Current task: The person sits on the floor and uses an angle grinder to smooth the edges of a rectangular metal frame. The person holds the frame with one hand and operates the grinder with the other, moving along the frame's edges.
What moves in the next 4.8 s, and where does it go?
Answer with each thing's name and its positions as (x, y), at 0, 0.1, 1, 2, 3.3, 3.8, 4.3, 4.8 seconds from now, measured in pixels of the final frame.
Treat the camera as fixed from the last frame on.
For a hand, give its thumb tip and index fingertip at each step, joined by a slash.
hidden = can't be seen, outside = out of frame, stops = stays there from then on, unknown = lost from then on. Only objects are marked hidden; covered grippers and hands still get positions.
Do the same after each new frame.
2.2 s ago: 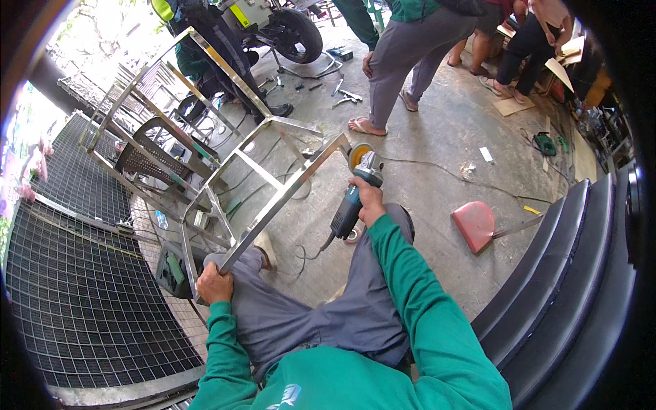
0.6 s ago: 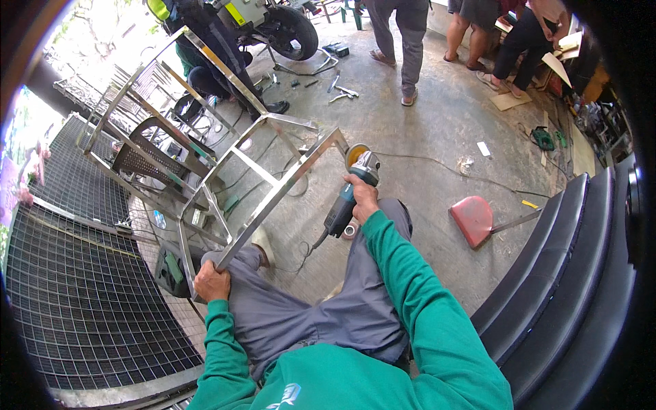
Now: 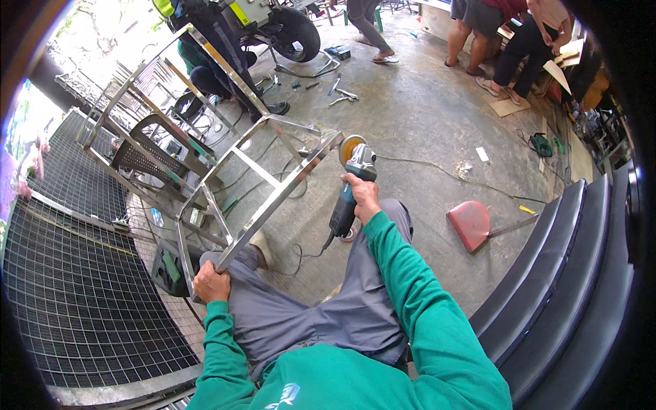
teal angle grinder with yellow disc: (352, 187) (353, 186) (351, 181) (347, 170) (404, 184) (410, 194) (425, 209) (411, 214)
left hand: (218, 270)/(213, 272) (219, 271)/(213, 273) (218, 269)/(213, 272) (219, 269)/(214, 271) (222, 268)/(216, 269) (227, 271)/(221, 270) (220, 262)/(213, 265) (215, 256)/(209, 257)
right hand: (344, 175)/(348, 178) (343, 174)/(348, 177) (342, 170)/(347, 171) (332, 172)/(341, 168) (396, 172)/(400, 173) (405, 182)/(407, 182) (420, 198)/(420, 198) (410, 199)/(410, 201)

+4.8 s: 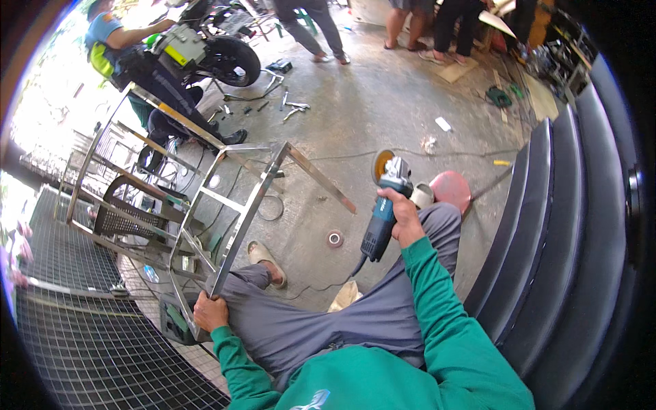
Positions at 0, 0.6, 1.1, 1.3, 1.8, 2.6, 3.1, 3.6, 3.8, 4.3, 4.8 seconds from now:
teal angle grinder with yellow disc: (385, 205) (328, 218) (336, 222) (336, 223) (327, 214) (333, 217) (329, 212) stops
stainless steel chair frame: (199, 190) (205, 192) (208, 190) stops
right hand: (380, 191)/(381, 192) (322, 206)/(324, 205) (335, 213)/(332, 214) (330, 217)/(330, 218) (316, 218)/(322, 213) (320, 216)/(324, 216) (317, 214)/(322, 214) stops

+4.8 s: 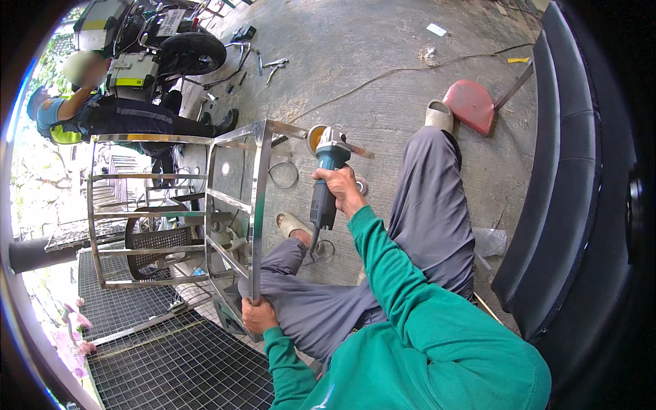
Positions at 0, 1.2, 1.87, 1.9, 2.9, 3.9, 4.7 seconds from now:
teal angle grinder with yellow disc: (327, 170) (327, 161) (324, 156) (325, 156) (328, 159) (323, 160) (323, 159)
right hand: (313, 176)/(320, 172) (314, 169)/(319, 166) (313, 164)/(321, 156) (311, 165)/(320, 155) (312, 168)/(331, 156) stops

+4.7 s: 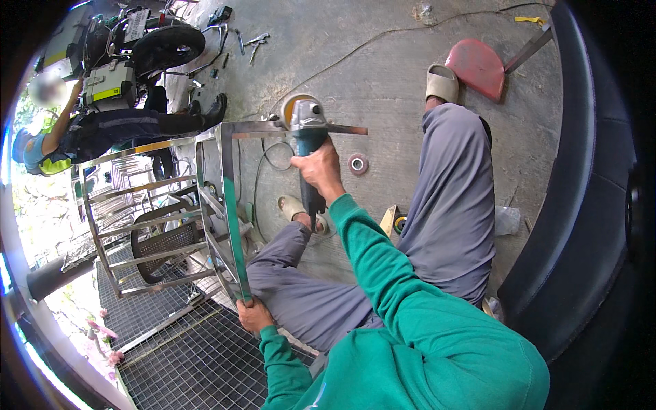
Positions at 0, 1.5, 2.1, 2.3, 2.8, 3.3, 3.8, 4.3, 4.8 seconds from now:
right hand: (295, 159)/(316, 143) (291, 161)/(302, 152) (285, 164)/(300, 153) (291, 161)/(301, 155) (285, 163)/(296, 152) (285, 160)/(306, 141) (288, 158)/(306, 145) (288, 160)/(306, 146) (293, 162)/(306, 154)

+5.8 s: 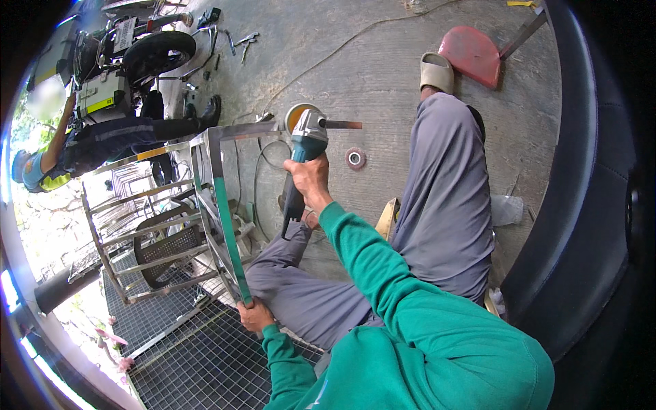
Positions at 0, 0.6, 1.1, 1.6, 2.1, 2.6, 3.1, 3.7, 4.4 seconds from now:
teal angle grinder with yellow disc: (302, 156) (273, 183) (285, 172) (264, 171) (287, 164) (327, 155) (348, 158) (372, 175) (364, 159)
stainless steel chair frame: (198, 196) (199, 197) (198, 195) (198, 199) (197, 192) (196, 191) (196, 197) (186, 209) (182, 221)
left hand: (251, 298)/(248, 305) (251, 297)/(250, 303) (248, 296)/(246, 304) (241, 296)/(239, 302) (239, 295)/(238, 304) (236, 296)/(234, 303) (242, 296)/(241, 304) (250, 296)/(249, 301) (249, 291)/(247, 294)
right hand: (287, 163)/(301, 157) (260, 197)/(270, 181) (269, 184)/(276, 175) (252, 191)/(257, 176) (273, 175)/(278, 170) (315, 153)/(318, 154) (338, 151)/(340, 153) (360, 167)/(366, 167) (354, 155)/(359, 151)

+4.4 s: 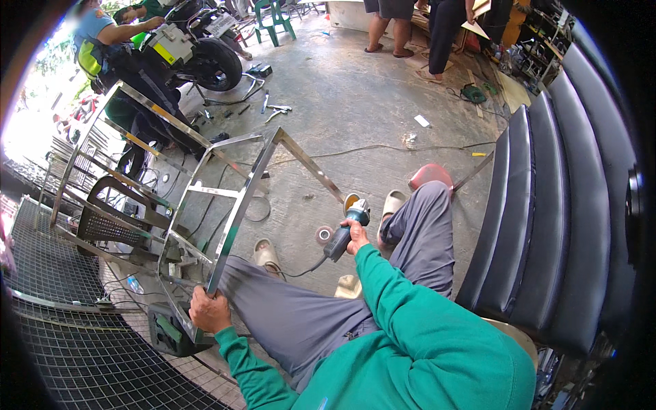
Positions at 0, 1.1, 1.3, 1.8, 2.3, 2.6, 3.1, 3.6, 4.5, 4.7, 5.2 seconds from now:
stainless steel chair frame: (191, 188) (202, 182) (202, 183) (201, 181) (200, 182) (203, 181) (202, 181) (203, 181) (202, 181) (200, 182) (197, 185)
left hand: (208, 293)/(204, 296) (204, 294)/(198, 302) (199, 294)/(194, 304) (196, 295)/(191, 304) (201, 296)/(193, 304) (203, 298)/(199, 306) (201, 298)/(198, 307) (199, 296)/(197, 306) (195, 293)/(192, 303) (193, 291)/(188, 300) (186, 291)/(180, 298)
right hand: (342, 220)/(343, 221) (346, 212)/(356, 215) (347, 214)/(355, 219) (343, 216)/(348, 222) (342, 214)/(347, 219) (341, 215)/(344, 220) (341, 216)/(344, 221) (341, 213)/(345, 219) (339, 214)/(344, 219) (339, 213)/(344, 220) (339, 219)/(347, 224)

